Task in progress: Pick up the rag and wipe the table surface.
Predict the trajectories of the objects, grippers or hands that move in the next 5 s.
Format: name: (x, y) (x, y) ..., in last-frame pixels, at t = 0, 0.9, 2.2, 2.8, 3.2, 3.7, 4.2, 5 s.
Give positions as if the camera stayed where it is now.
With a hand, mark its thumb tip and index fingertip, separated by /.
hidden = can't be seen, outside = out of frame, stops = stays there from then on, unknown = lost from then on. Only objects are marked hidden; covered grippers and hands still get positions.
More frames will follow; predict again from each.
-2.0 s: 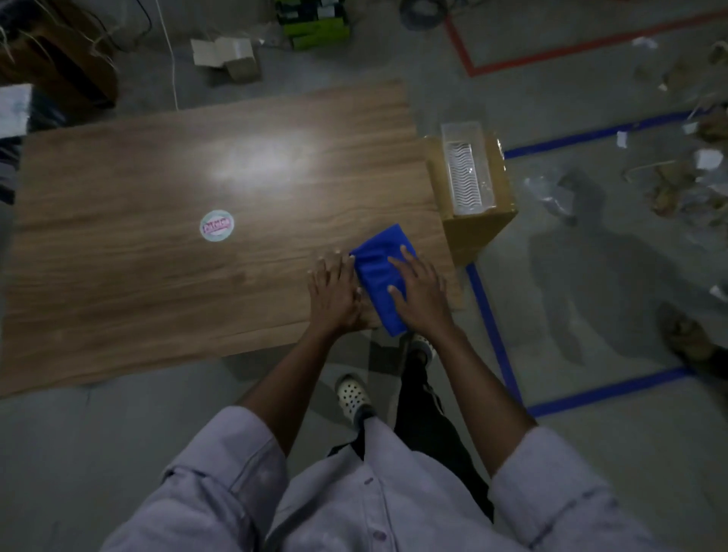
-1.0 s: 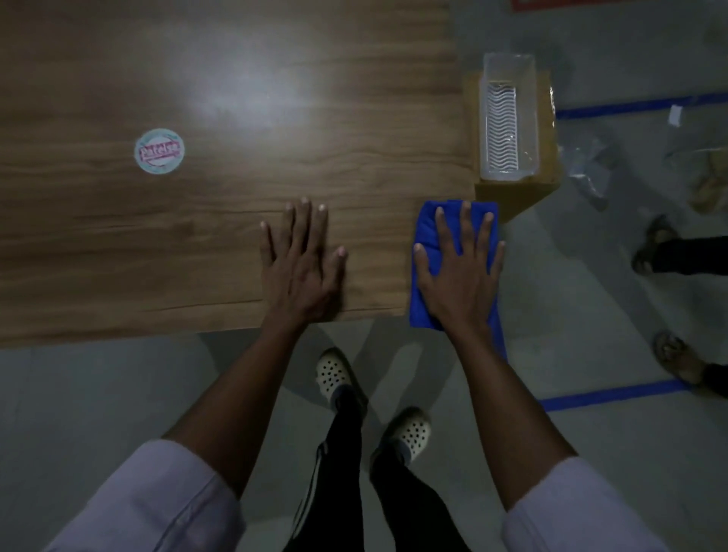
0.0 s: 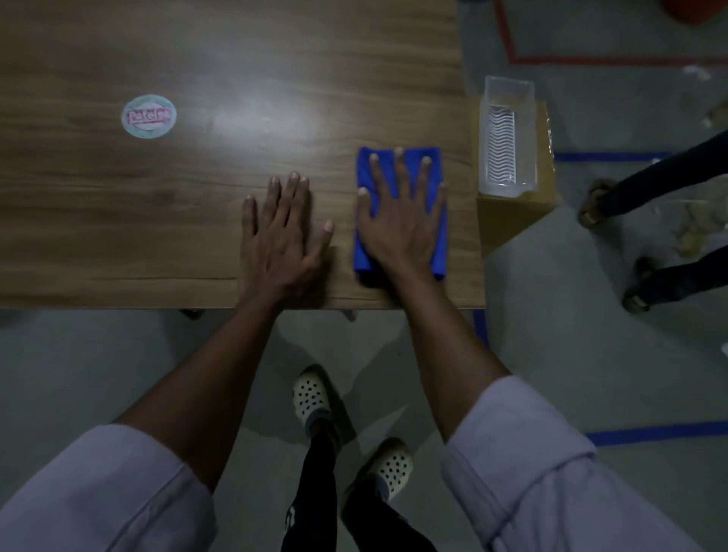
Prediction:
blue rag: (400, 213) (387, 266) (367, 270) (383, 156) (439, 189) (401, 182) (355, 126) (394, 169)
left hand: (322, 224)/(298, 180) (312, 220)/(298, 185) (308, 225)/(298, 198) (322, 137)/(318, 102) (334, 129)/(314, 89) (334, 123)/(313, 94) (326, 119)/(303, 89) (337, 130)/(313, 104)
right hand: (366, 194)/(383, 159) (347, 259)/(357, 216) (326, 264)/(333, 219) (345, 135)/(361, 102) (402, 167)/(426, 136) (365, 170)/(384, 128) (319, 122)/(329, 81) (356, 156)/(373, 117)

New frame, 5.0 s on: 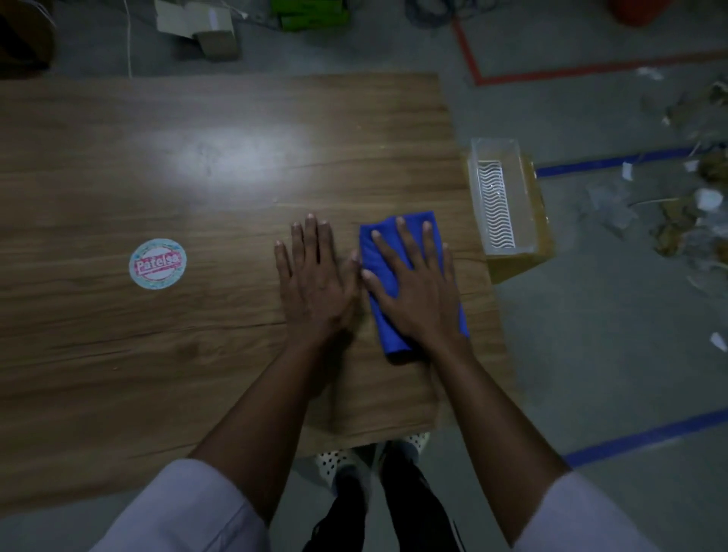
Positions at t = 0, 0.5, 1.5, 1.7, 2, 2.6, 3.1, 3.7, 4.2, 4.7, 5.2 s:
blue rag: (412, 283) (435, 182) (417, 170) (396, 140) (420, 192) (405, 160) (392, 134) (434, 125) (438, 164) (435, 205) (443, 287)
left hand: (351, 254)/(320, 224) (346, 154)/(329, 131) (347, 148)/(325, 123) (343, 145)/(320, 121) (345, 146)/(324, 124) (349, 148)/(324, 124) (347, 149)/(323, 122) (350, 147)/(324, 120) (357, 190)/(335, 158) (361, 252)/(339, 218) (359, 257)/(336, 223)
right hand: (372, 275)/(383, 232) (405, 161)/(423, 133) (382, 163)/(391, 128) (357, 124)/(380, 95) (380, 189)/(386, 151) (368, 169)/(357, 137) (362, 138)/(349, 111) (408, 108)/(413, 83) (406, 153)/(411, 124) (399, 203)/(397, 170) (403, 287)/(396, 248)

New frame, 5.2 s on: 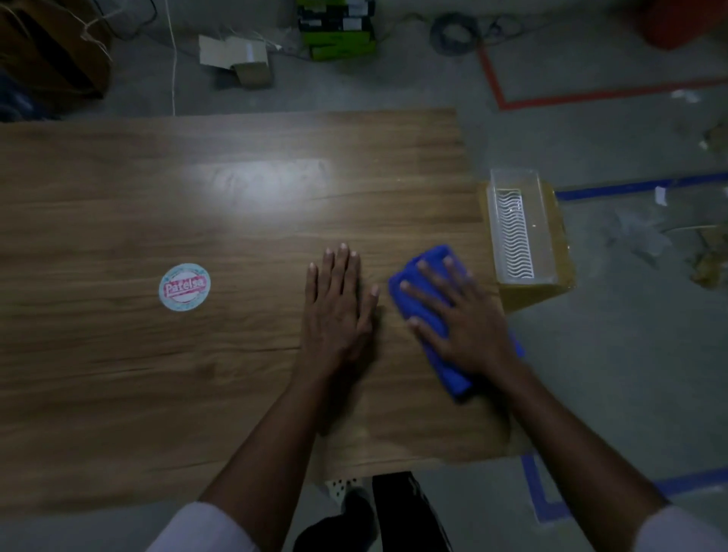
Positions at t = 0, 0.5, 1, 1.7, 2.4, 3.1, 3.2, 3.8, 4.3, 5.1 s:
blue rag: (454, 321) (448, 345) (434, 339) (438, 381) (488, 386) (473, 363) (464, 364) (422, 391) (411, 325) (466, 209)
left hand: (371, 288)/(351, 254) (364, 321)/(348, 290) (370, 337)/(348, 293) (367, 364)/(349, 320) (375, 411)/(356, 368) (372, 375)/(350, 356) (372, 372)/(353, 354) (365, 379)/(352, 341) (363, 312)/(351, 281) (382, 213)/(374, 195)
right hand: (414, 318)/(409, 279) (406, 344)/(402, 304) (396, 330)/(402, 290) (397, 387)/(389, 346) (449, 376)/(453, 335) (441, 349)/(455, 311) (431, 346)/(447, 310) (386, 389)/(385, 347) (376, 322)/(373, 288) (471, 204)/(473, 161)

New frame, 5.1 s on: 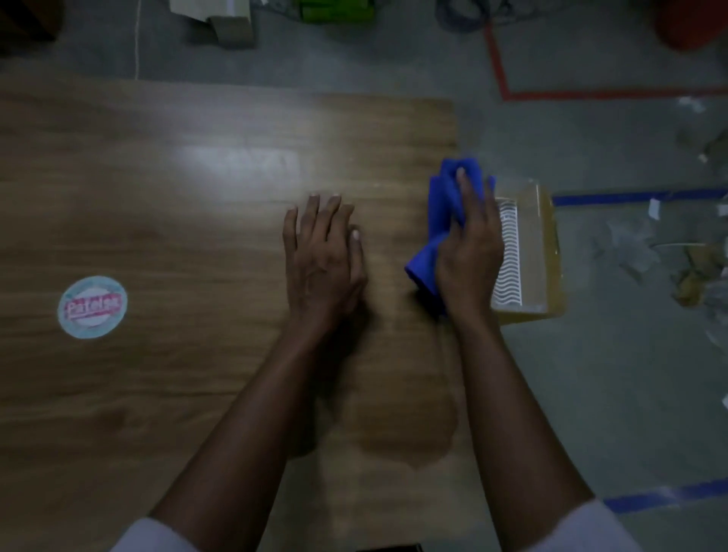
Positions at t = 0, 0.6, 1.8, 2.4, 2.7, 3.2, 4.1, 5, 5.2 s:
blue rag: (453, 233) (417, 192) (417, 214) (428, 275) (440, 229) (436, 281) (438, 463) outside (421, 493)
left hand: (351, 231)/(344, 206) (340, 172)/(336, 149) (343, 221)/(339, 184) (349, 239)/(338, 198) (339, 266)/(337, 216) (335, 346)/(338, 286) (321, 450)/(325, 382) (306, 482)/(314, 448) (282, 462)/(284, 447)
right hand: (460, 227)/(467, 176) (422, 199)/(374, 167) (425, 215)/(380, 180) (430, 280)/(371, 255) (423, 239)/(390, 203) (426, 280)/(397, 247) (423, 478)/(375, 431) (444, 528)/(435, 489) (396, 477)/(408, 410)

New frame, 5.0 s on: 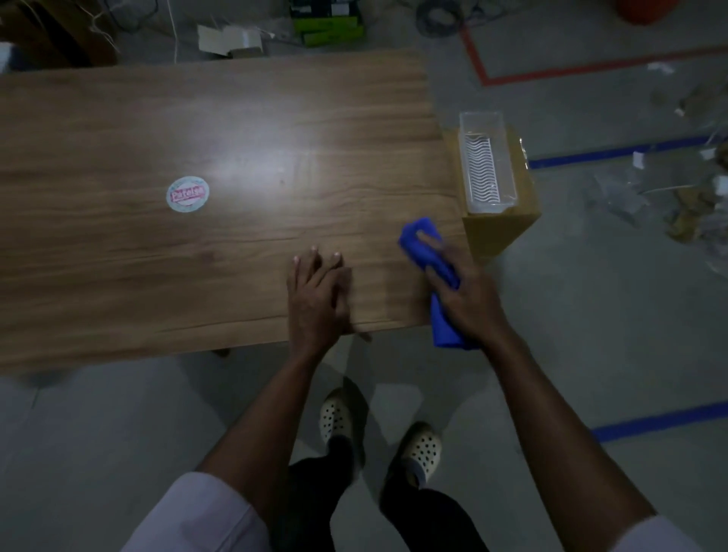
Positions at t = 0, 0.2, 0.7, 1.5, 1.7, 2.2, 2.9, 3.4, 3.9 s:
blue rag: (444, 286) (419, 280) (315, 305) (375, 270) (360, 278) (393, 273) (342, 232) (378, 230) (388, 280)
left hand: (339, 285)/(343, 269) (321, 273)/(322, 266) (272, 284)/(278, 266) (286, 243)/(280, 221) (287, 242)/(281, 222) (285, 243)/(282, 225) (297, 248)/(280, 219) (306, 251)/(287, 223) (301, 171)/(289, 154)
right hand: (430, 273)/(418, 233) (398, 262)/(404, 231) (319, 291)/(309, 256) (373, 249)/(395, 219) (335, 259)/(364, 231) (365, 246)/(401, 224) (318, 216)/(338, 187) (356, 208)/(384, 184) (380, 251)/(417, 240)

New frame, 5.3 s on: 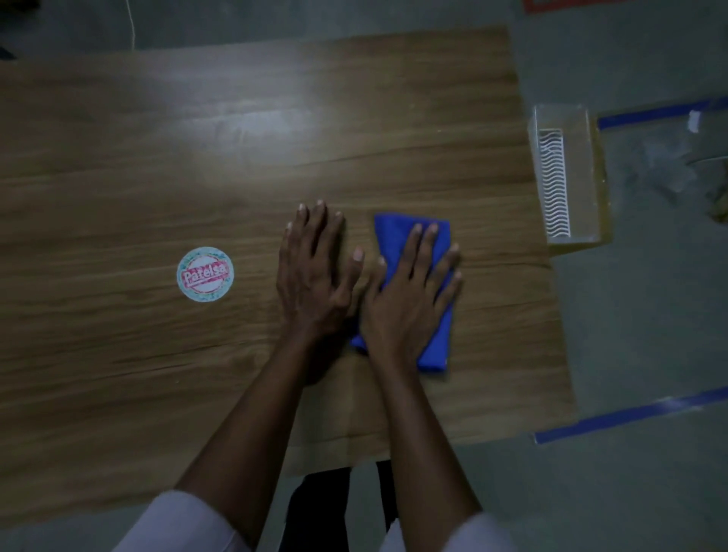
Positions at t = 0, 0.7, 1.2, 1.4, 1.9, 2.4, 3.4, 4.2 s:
blue rag: (406, 293) (428, 205) (432, 217) (377, 190) (415, 131) (420, 198) (417, 146) (452, 83)
left hand: (351, 250)/(333, 212) (332, 188)/(327, 175) (346, 194)/(324, 160) (340, 189)/(315, 163) (347, 189)/(321, 159) (348, 187)/(315, 154) (324, 96)/(295, 68) (320, 90)/(283, 60)
right hand: (386, 263)/(425, 234) (393, 195)/(409, 151) (403, 200)/(428, 159) (351, 182)/(360, 137) (379, 136)/(379, 91) (391, 200)/(391, 149) (389, 139)/(397, 95) (435, 64)/(454, 26)

